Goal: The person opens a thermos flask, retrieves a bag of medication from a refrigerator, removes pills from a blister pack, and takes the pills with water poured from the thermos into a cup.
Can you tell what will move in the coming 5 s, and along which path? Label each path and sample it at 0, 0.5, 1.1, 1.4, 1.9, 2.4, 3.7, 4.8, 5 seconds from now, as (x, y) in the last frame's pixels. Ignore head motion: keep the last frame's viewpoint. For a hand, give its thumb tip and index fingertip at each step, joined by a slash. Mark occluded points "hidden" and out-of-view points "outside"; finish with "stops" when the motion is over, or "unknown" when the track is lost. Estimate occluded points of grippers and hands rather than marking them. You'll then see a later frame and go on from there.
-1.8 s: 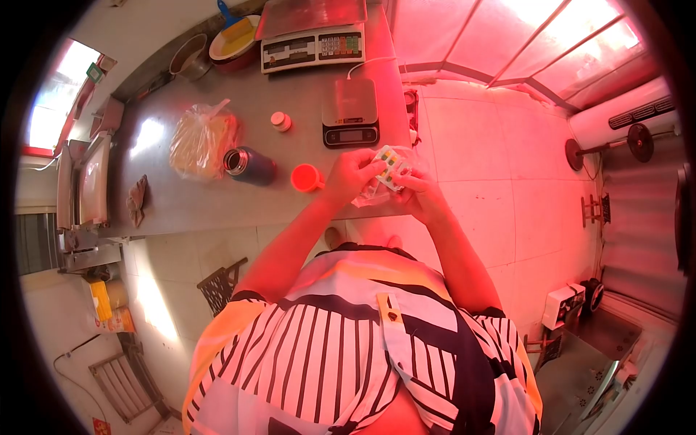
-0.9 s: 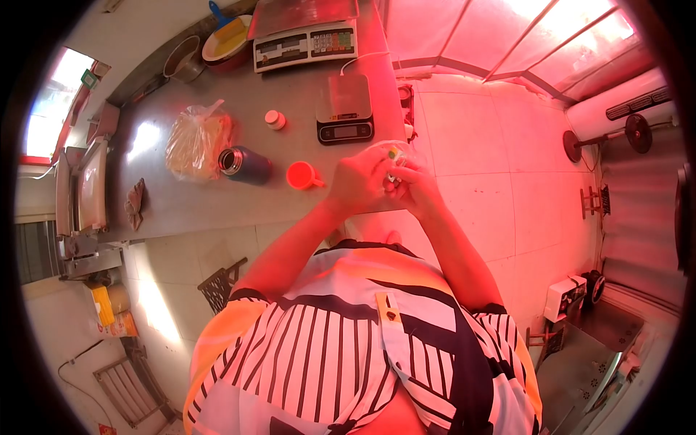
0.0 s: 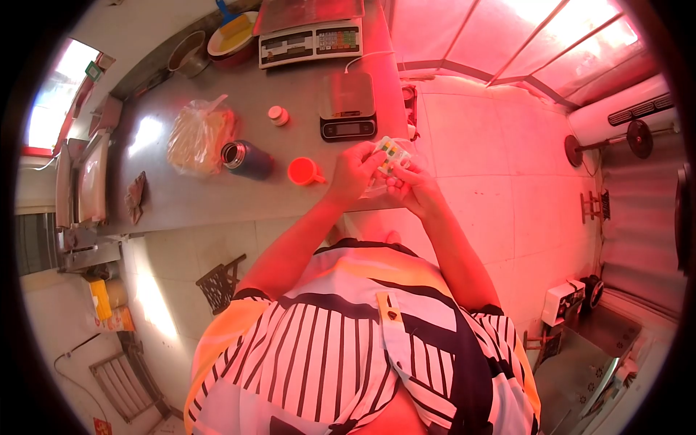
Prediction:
blister pack of green and yellow capsules: (391, 156) (393, 154) (393, 154) (398, 155) (391, 150) (373, 168) stops
handful of pills: hidden hidden hidden hidden (397, 173) hidden (339, 156) (244, 162) (254, 159)
left hand: (382, 155)/(385, 156) (387, 154)/(386, 157) (385, 151)/(386, 156) (395, 160)/(389, 154) (381, 147)/(382, 153) (369, 170)/(370, 161) (311, 186)/(316, 178) (305, 189)/(308, 189) (303, 190)/(307, 191)
right hand: (398, 163)/(391, 161) (396, 167)/(392, 155) (398, 161)/(393, 149) (395, 164)/(391, 158) (417, 151)/(393, 150) (435, 156)/(421, 153) (353, 122)/(319, 124) (284, 79)/(194, 121) (287, 79)/(203, 111)

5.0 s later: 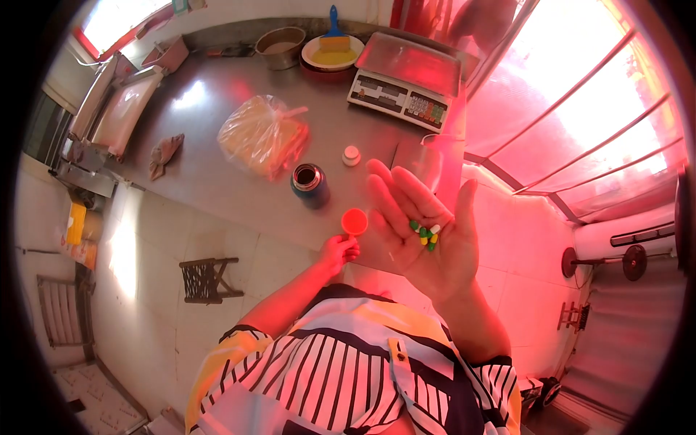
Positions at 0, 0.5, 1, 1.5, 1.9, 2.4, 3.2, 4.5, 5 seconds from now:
handful of pills: (426, 234) (441, 296) hidden hidden hidden hidden hidden hidden hidden
orange plastic cup: (355, 222) (355, 222) (354, 218) (354, 217) (356, 215) (390, 204) (562, 366) hidden hidden
left hand: (353, 237)/(355, 238) (346, 234)/(348, 236) (347, 232)/(349, 235) (347, 230)/(350, 235) (348, 228)/(352, 233) (367, 220)/(364, 229) (461, 422)/(488, 390) unknown
right hand: (471, 182)/(399, 164) (518, 203)/(357, 212) unknown

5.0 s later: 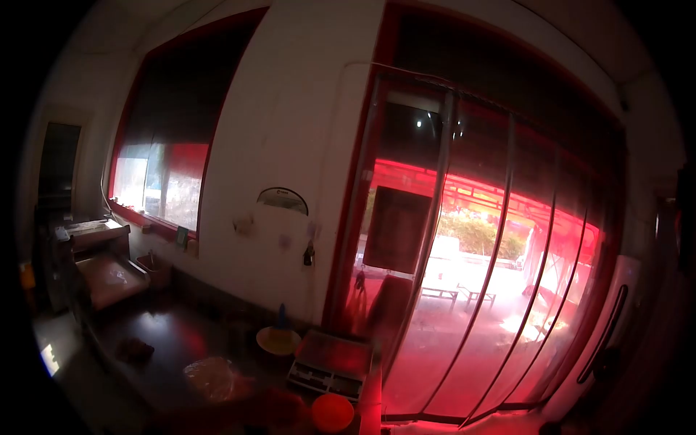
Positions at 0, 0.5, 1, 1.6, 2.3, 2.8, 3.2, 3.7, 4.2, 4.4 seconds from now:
orange plastic cup: hidden (337, 419) (348, 421) (358, 419) (330, 418) (329, 407) (338, 378) (331, 373) (300, 434) outside

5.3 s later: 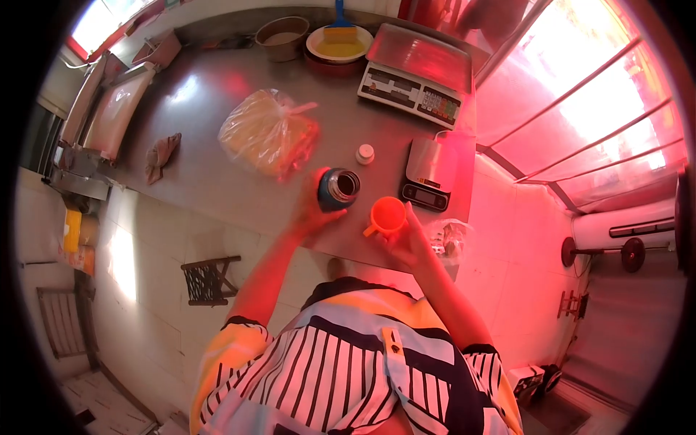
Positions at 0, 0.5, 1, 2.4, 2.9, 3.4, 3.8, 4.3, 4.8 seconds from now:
orange plastic cup: (388, 215) (380, 221) (380, 225) (386, 225) (388, 227) (390, 235) (387, 240) (366, 227) (373, 225)
blue thermos flask: (337, 189) (331, 204) (332, 207) (345, 197) (338, 183) stops
left hand: (341, 210)/(327, 170) (336, 227)/(347, 184) (336, 226)/(355, 191) (343, 218)/(349, 174) (337, 201)/(321, 175) (376, 251)/(373, 249) (372, 254)/(370, 251) (356, 241)/(354, 237) (399, 260)/(406, 252)
right hand: (410, 203)/(382, 206) (402, 207)/(376, 212) (404, 210)/(379, 214) (408, 211)/(383, 214) (411, 214)/(385, 217) (412, 223)/(392, 222) (408, 229)/(389, 231) (441, 251)/(434, 252) (445, 251)/(453, 241)

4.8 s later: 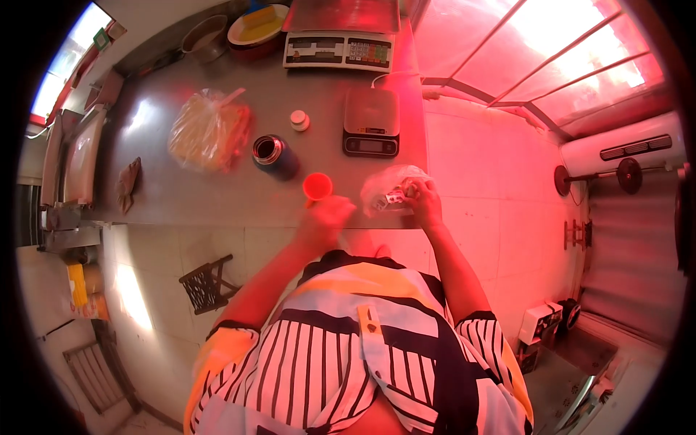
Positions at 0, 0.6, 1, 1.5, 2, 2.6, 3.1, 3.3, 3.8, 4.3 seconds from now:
clear plastic bag of medication: (394, 190) (402, 184) (410, 179) (409, 180) (402, 177) stops
small medicine packet: hidden hidden hidden (396, 200) (384, 207) (387, 193) (395, 198) (392, 201) (388, 198) (382, 205)
left hand: (344, 217)/(349, 207) (385, 196)/(387, 189) (409, 196)/(411, 197) (393, 204)/(398, 198) (380, 208)/(379, 202) (381, 196)/(384, 192) (389, 203)/(399, 185) (389, 208)/(394, 190) (381, 201)/(386, 194) (374, 199)/(383, 197)
right hand: (406, 198)/(411, 185) (419, 192)/(419, 183) (416, 204)/(417, 189) (403, 213)/(403, 203) (401, 199)/(396, 188) (411, 201)/(408, 184) (396, 202)/(396, 197) (398, 202)/(398, 198) (395, 201)/(395, 192) (392, 207)/(391, 201)

